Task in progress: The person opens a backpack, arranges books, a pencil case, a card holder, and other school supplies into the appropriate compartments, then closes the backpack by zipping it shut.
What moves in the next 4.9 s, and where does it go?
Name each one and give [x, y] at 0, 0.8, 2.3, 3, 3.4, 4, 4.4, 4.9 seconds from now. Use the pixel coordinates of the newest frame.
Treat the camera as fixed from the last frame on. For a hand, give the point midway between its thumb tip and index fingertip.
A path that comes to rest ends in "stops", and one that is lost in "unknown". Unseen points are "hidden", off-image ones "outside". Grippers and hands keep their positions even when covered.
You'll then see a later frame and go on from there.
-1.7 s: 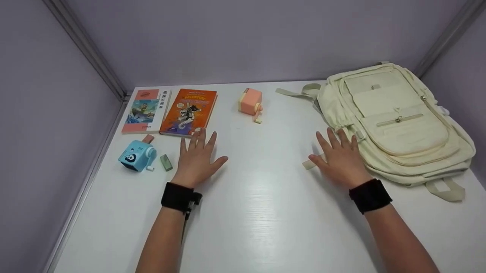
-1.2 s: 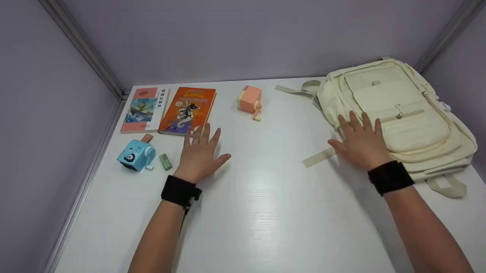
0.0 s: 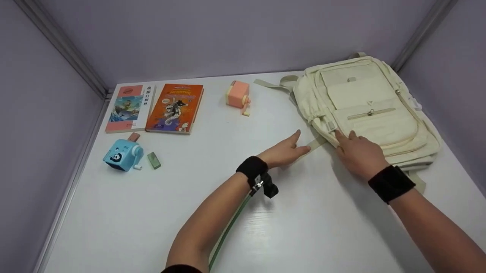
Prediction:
cream backpack: [366, 114] [326, 130] [282, 142] stops
left hand: [303, 137] [276, 136] [226, 143] [305, 166] [321, 174] [311, 169] [308, 167] [310, 163]
right hand: [336, 138] [299, 142] [329, 135] [330, 135] [330, 135] [339, 131] [336, 133] [339, 137]

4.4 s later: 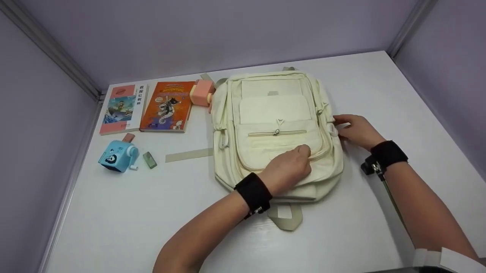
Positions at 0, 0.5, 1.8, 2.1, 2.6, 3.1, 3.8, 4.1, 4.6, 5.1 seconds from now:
left hand: [303, 159] [305, 155] [314, 157] [323, 171] [310, 159] [308, 159] [315, 168] [328, 169] [333, 146] [329, 142]
right hand: [332, 123] [335, 127] [338, 125] [336, 126] [339, 126] [344, 136] [341, 140] stops

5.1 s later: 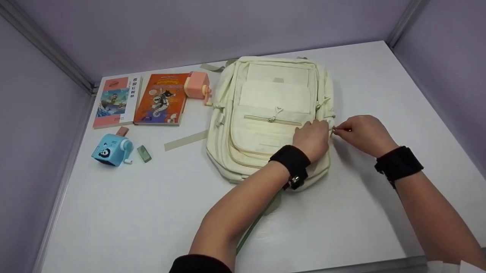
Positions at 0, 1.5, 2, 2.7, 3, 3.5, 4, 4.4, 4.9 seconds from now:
left hand: [325, 132] [321, 130] [322, 130] [319, 154] [316, 146] [314, 143] [314, 142] [314, 149] [287, 156]
right hand: [334, 132] [332, 138] [332, 144] [338, 132] [339, 131] [341, 139] [339, 153] [329, 156] [330, 156]

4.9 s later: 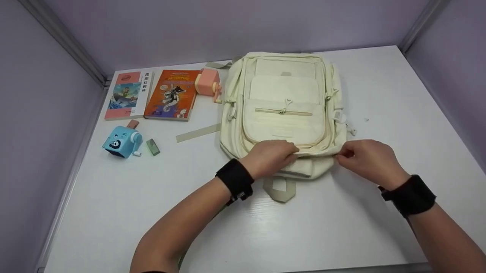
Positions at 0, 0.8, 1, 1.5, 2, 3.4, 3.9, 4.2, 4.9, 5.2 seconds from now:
cream backpack: [283, 114] [283, 115] [283, 115] [284, 114] [284, 114] [291, 113] [292, 113] [292, 113] [295, 114] [297, 113]
left hand: [295, 156] [294, 148] [295, 148] [297, 148] [276, 151] [287, 142] [271, 146] [264, 145] [268, 141] [272, 141]
right hand: [339, 158] [330, 159] [323, 159] [312, 158] [314, 158] [296, 157] [294, 157] [295, 156] [292, 156] [283, 155]

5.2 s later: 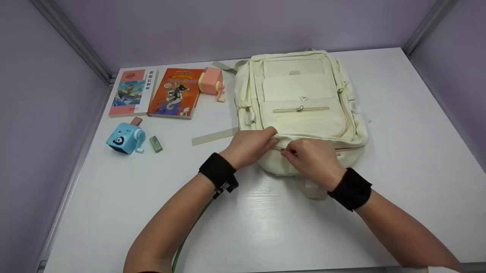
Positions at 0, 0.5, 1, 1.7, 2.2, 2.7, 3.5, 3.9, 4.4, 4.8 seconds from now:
left hand: [275, 139] [276, 140] [278, 153] [270, 154] [264, 155] [254, 153] [254, 153] [255, 153] [247, 151] [241, 146]
right hand: [285, 154] [281, 154] [279, 152] [286, 146] [290, 146] [289, 147] [274, 145] [269, 148] [271, 145] [272, 143]

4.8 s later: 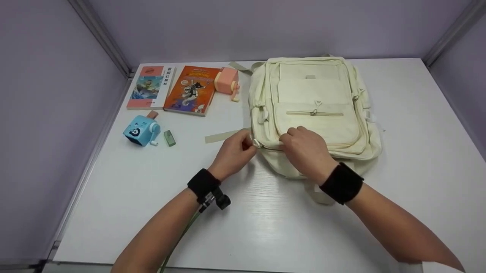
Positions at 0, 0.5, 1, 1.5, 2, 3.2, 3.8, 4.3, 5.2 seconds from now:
left hand: [253, 146] [246, 138] [248, 135] [254, 142] [251, 135] [247, 113] [283, 137] [280, 135] [267, 123]
right hand: [284, 145] [283, 145] [285, 143] [285, 144] [284, 143] [287, 143] [284, 141] [293, 140] [352, 131]

